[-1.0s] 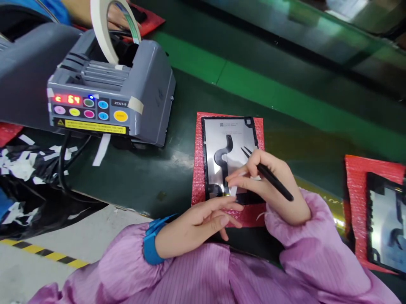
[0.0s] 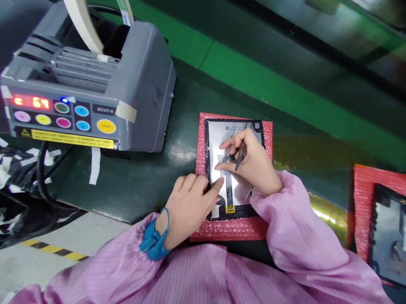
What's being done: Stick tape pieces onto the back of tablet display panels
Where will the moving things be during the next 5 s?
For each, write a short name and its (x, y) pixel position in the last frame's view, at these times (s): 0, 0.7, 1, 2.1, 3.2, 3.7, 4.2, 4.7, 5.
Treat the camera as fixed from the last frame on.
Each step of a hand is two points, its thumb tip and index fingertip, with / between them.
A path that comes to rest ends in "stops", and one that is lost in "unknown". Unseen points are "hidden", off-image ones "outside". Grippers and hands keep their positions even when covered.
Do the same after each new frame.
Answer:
black tweezers: (240, 155) (303, 188) (335, 207) outside (307, 148) (310, 210) (324, 210) (283, 187) (302, 153)
display panel on red bubble sleeve: (235, 167) (235, 126) (243, 45) outside stops
display panel on red bubble sleeve: (388, 236) (388, 236) (388, 236) (398, 241) (230, 206) (221, 159) (228, 160) (240, 166) (255, 135)
white tape strip: (221, 165) (198, 127) (199, 53) (183, 30) stops
left hand: (217, 193)/(222, 179) (230, 173)/(236, 152) (293, 76)/(277, 52) outside/(405, 232) (216, 180)/(208, 158) (218, 161)/(203, 125) (214, 146)/(206, 119) (214, 145)/(199, 110) (224, 120)/(202, 71)
right hand: (212, 163)/(236, 149) (289, 181)/(293, 182) (330, 192)/(327, 195) outside (279, 151)/(308, 141) (293, 203)/(298, 200) (302, 197)/(307, 197) (261, 176)/(276, 177) (278, 150)/(298, 144)

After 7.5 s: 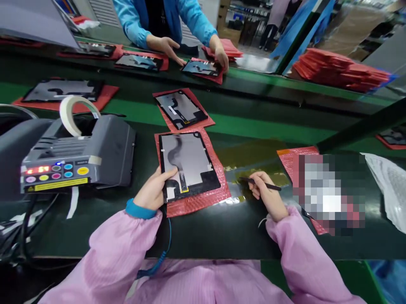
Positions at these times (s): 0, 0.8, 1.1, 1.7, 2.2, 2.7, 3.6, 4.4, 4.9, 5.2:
black tweezers: (261, 184) (257, 186) (255, 189) (206, 199) (204, 200) (206, 202) (212, 199) (189, 179) (182, 162) (183, 149)
white tape strip: (73, 203) (73, 203) (73, 203) (73, 203) (73, 203) (73, 203) (73, 203) (164, 194) (162, 174) (161, 169)
small yellow tape piece: hidden (240, 182) (231, 185) (181, 197) stops
left hand: (181, 170)/(176, 158) (184, 206)/(182, 179) (180, 207)/(181, 182) (175, 210)/(178, 189) (175, 209)/(178, 188) (175, 209)/(179, 190) (175, 213)/(184, 198) (171, 213)/(185, 202) (164, 193)/(174, 185) (171, 194)/(176, 182)
right hand: (252, 175)/(250, 180) (248, 180)/(257, 187) (246, 182)/(255, 190) (198, 191)/(207, 201) (196, 193)/(204, 202) (197, 195)/(204, 203) (206, 191)/(211, 197) (168, 191)/(188, 187) (166, 169)/(181, 167) (168, 157)/(180, 150)

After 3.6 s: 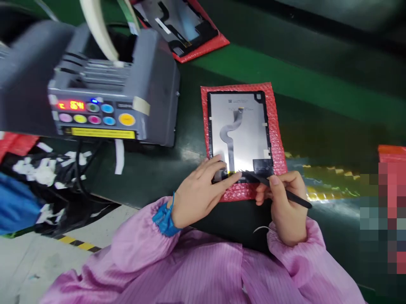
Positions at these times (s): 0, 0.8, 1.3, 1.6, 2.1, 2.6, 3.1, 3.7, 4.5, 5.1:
black tweezers: (279, 190) (272, 160) (244, 128) (245, 109) (330, 166) (336, 161) (390, 192) outside hidden (399, 224)
display panel on red bubble sleeve: (240, 135) (240, 135) (240, 135) (240, 135) (251, 101) (288, 4) outside stops
display panel on red bubble sleeve: (393, 211) (393, 211) (393, 211) (393, 211) (393, 211) (393, 211) (393, 211) outside hidden (240, 125)
white tape strip: (119, 157) (227, 172) (217, 137) (218, 129) (237, 99) (283, 15) hidden hidden hidden hidden
left hand: (222, 190)/(236, 175) (227, 195)/(244, 184) (212, 163)/(222, 155) (217, 165)/(223, 151) (234, 156)/(245, 135) (298, 40)/(285, 19) (294, 150)/(310, 142) (305, 183)/(328, 183) outside (247, 127)/(242, 108)
right hand: (273, 178)/(274, 185) (234, 169)/(263, 170) (219, 133)/(238, 135) (220, 115)/(239, 109) (308, 160)/(317, 160) (322, 151)/(329, 151) (375, 178)/(383, 178) outside unknown

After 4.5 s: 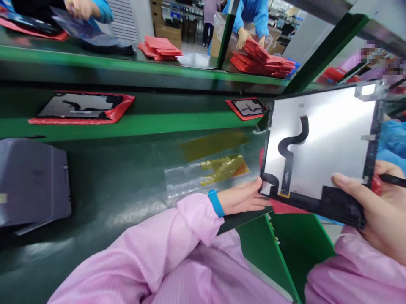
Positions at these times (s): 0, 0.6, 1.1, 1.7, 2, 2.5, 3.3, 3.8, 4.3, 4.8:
black tweezers: (392, 180) (230, 178) (226, 183) (220, 182) (185, 193) (168, 196) (169, 198) (170, 195) (137, 200) (125, 170)
display panel on red bubble sleeve: (320, 152) (135, 171) (140, 176) stops
white tape strip: outside outside outside outside outside outside outside outside (54, 238) (97, 188)
small yellow tape piece: hidden hidden (208, 181) (200, 185) (161, 201) (145, 206) (148, 206) (146, 207) hidden hidden
left hand: (261, 175)/(275, 186) (128, 174)/(126, 162) (156, 204)/(154, 184) (161, 214)/(163, 189) (137, 214)/(143, 193) (140, 220)/(148, 201) (140, 220)/(150, 203) (148, 220)/(156, 203) (66, 247)/(91, 235) (134, 216)/(149, 205)
right hand: (330, 175)/(360, 172) (229, 171)/(223, 172) (215, 176)/(222, 181) (210, 177)/(219, 184) (173, 191)/(184, 197) (153, 196)/(166, 199) (153, 197)/(165, 202) (161, 193)/(167, 194) (120, 217)/(132, 210) (106, 189)/(132, 175)

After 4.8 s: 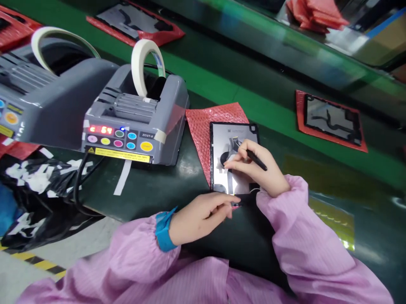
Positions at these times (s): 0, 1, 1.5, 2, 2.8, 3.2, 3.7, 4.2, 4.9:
black tweezers: (251, 155) (295, 145) (313, 116) (344, 185) (353, 218) (363, 219) (358, 214) (312, 222) (298, 221)
display panel on red bubble sleeve: (235, 158) (242, 156) (261, 49) (273, 53) stops
display panel on red bubble sleeve: (332, 118) (332, 118) (322, 92) (297, 121) (253, 168) (280, 172) (271, 168) stops
white tape strip: (229, 163) (231, 155) (263, 47) (278, 55) (278, 55) (278, 55) hidden hidden hidden
small yellow tape piece: hidden hidden hidden hidden hidden hidden (313, 197) (262, 202) (252, 200)
long yellow film strip: (324, 173) hidden hidden (369, 184) outside stops
left hand: (230, 205)/(242, 201) (221, 201)/(235, 174) (280, 95)/(274, 93) (277, 119)/(275, 104) (244, 155)/(241, 139) (259, 170)/(274, 137) (250, 205)/(268, 186) (253, 201)/(268, 192) (250, 195)/(269, 193)
right hand: (226, 163)/(248, 162) (282, 138)/(290, 135) (318, 115)/(313, 112) (329, 174)/(334, 176) (328, 212)/(333, 211) (356, 203)/(344, 205) (341, 196)/(337, 205) (294, 206)/(293, 217) (276, 204)/(278, 215)

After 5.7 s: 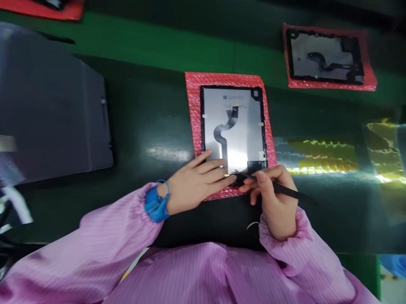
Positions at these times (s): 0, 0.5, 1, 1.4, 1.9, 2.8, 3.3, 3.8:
black tweezers: (274, 187) (291, 215) (285, 162) (247, 123) (250, 101) (258, 95) (344, 165) (332, 152)
display panel on red bubble sleeve: (325, 57) (325, 57) (325, 57) (325, 57) (325, 57) (234, 30) (221, 146) (224, 143)
white tape strip: (19, 205) (3, 201) (218, 178) (218, 133) (218, 139) outside stops
left hand: (213, 183)/(237, 182) outside/(64, 217) (235, 211)/(244, 196) (210, 160)/(219, 149) (226, 202)/(239, 175) (259, 43)/(238, 44) (198, 152)/(197, 122) (209, 188)/(211, 154)
right hand: (259, 175)/(261, 183) (273, 196)/(259, 196) (221, 165)/(259, 160) (212, 129)/(237, 127) (234, 94)/(250, 91) (255, 56)/(266, 60) (330, 150)/(325, 156) (312, 138)/(315, 149)

